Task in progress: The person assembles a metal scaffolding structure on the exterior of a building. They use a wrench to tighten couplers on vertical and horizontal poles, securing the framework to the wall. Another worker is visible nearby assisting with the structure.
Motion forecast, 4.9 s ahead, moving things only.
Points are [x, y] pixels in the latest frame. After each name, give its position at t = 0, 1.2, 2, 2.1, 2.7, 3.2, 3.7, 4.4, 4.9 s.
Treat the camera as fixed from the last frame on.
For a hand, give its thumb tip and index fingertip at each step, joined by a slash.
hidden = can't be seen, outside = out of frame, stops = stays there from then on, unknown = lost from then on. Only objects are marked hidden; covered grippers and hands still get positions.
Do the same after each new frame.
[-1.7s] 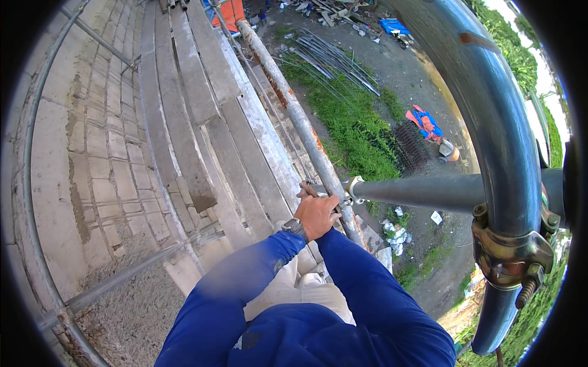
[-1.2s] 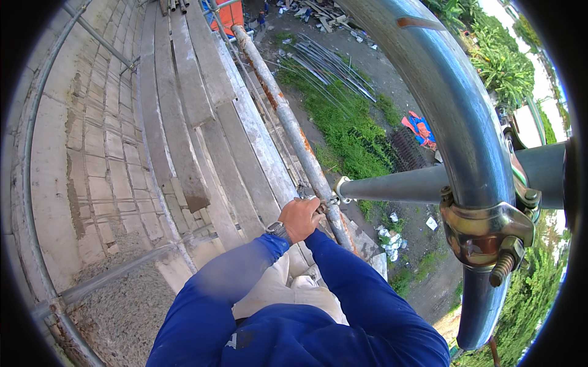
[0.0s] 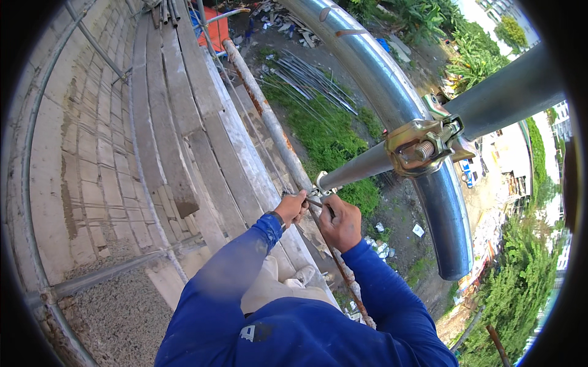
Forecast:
metal wrench: [317, 204] [298, 222] [303, 179] [307, 179] [329, 216] [315, 221] [326, 237] [301, 203] [300, 202]
left hand: [304, 190]/[303, 206] [300, 216]/[298, 211] [298, 168]/[299, 166] [300, 169]/[303, 167] [306, 202]/[301, 207] [313, 202]/[314, 213] [325, 224]/[322, 229] [292, 206]/[291, 203] [294, 204]/[297, 200]
right hand: [326, 209]/[328, 208] [297, 239]/[300, 235] [299, 186]/[303, 179] [298, 182]/[299, 178] [323, 217]/[322, 216] [336, 233]/[323, 230] [340, 245]/[336, 239] [322, 231]/[330, 218] [323, 231]/[332, 220]

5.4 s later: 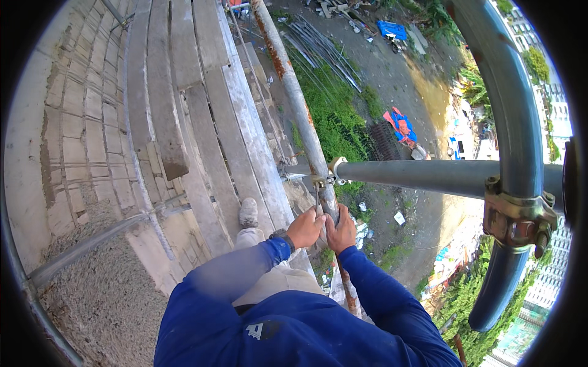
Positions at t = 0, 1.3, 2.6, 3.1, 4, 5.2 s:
metal wrench: [318, 202] hidden [303, 177] [299, 223] [327, 162] [328, 184]
left hand: [323, 216]/[321, 214] [297, 195]/[295, 190] [291, 164]/[300, 163] [298, 231]/[301, 230] [329, 196]/[318, 177] [321, 185]/[317, 171]
right hand: [328, 216]/[337, 205] [328, 259]/[338, 248] [336, 267]/[349, 251] [338, 261]/[350, 245] [329, 107]/[323, 114] [364, 193]/[351, 195]

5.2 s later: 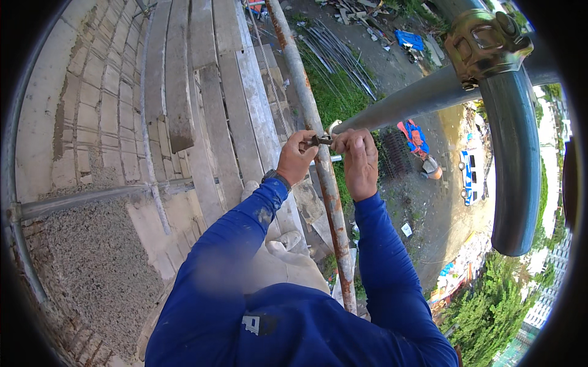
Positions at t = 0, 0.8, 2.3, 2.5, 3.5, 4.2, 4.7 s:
metal wrench: [323, 141] [328, 161] [302, 167] [309, 177] [335, 170] [316, 171] [311, 168]
left hand: [318, 149]/[314, 136] [326, 150]/[316, 141] [301, 170]/[298, 166] [314, 178]/[304, 184] [335, 161]/[330, 177] [315, 172]/[308, 172] [309, 173]/[304, 171]
right hand: [356, 140]/[344, 147] [336, 181]/[338, 167] [277, 171]/[283, 164] [301, 204]/[301, 196] [345, 183]/[343, 188] [293, 189]/[295, 184] [286, 186]/[288, 181]

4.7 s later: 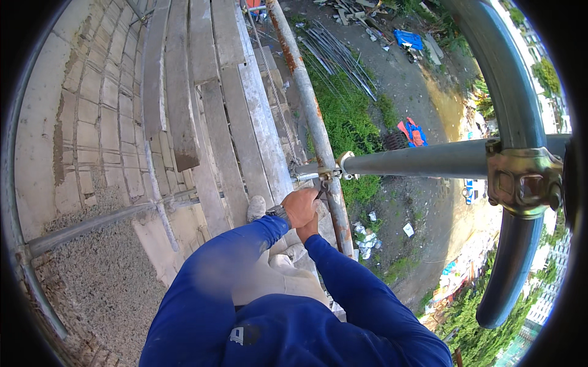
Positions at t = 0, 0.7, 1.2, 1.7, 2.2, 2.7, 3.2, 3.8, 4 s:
metal wrench: [320, 194] [340, 209] [339, 209] [331, 208] [326, 199] [322, 188] [329, 211] [336, 208] [335, 205]
left hand: [319, 201]/[314, 199] [341, 200]/[339, 210] [339, 200]/[338, 209] [335, 202]/[327, 207] [328, 203]/[320, 203] [321, 195]/[316, 192] [330, 206]/[322, 211] [339, 197]/[336, 205] [337, 198]/[333, 205]
right hand: [295, 210]/[297, 204] [341, 230]/[341, 232] [341, 228]/[340, 234] [329, 228]/[328, 227] [305, 217]/[315, 211] [294, 198]/[297, 194] [326, 229]/[323, 230] [337, 224]/[333, 224] [334, 225]/[329, 223]

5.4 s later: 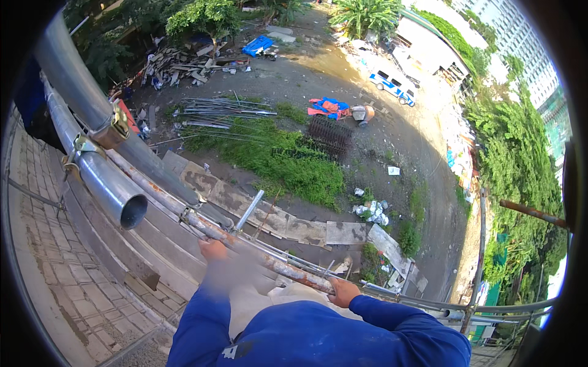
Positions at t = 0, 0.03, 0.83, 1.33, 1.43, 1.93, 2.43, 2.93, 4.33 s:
metal wrench: [202, 239] [203, 238] [188, 239] [198, 235] [208, 240] [198, 235] [193, 231] [191, 236] [187, 240]
left hand: [211, 240]/[207, 237] [210, 239]/[207, 237] [200, 236]/[192, 235] [206, 243]/[204, 238] [217, 249]/[215, 245] [211, 243]/[211, 241] [204, 234]/[204, 232] [203, 239]/[199, 236] [209, 236]/[191, 240]

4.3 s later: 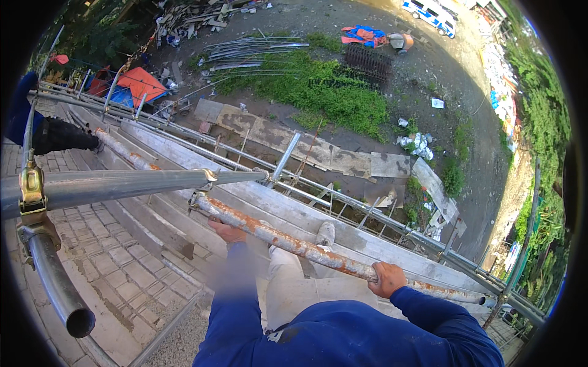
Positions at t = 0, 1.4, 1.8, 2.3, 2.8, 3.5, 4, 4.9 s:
metal wrench: [208, 217] [203, 227] [185, 228] [169, 240] [166, 214] [169, 211] [172, 221] [192, 260]
left hand: [231, 209]/[213, 214] [217, 241]/[216, 237] [198, 242]/[198, 238] [179, 250]/[179, 247] [176, 231]/[176, 228] [178, 228]/[180, 226] [178, 234]/[184, 233] [201, 271]/[202, 268]
right hand: [371, 282]/[376, 270] [371, 244]/[377, 230] [320, 225]/[322, 204] [300, 232]/[313, 215] [301, 239]/[310, 220] [302, 239]/[312, 221] [303, 236]/[312, 220] [306, 237]/[310, 211]

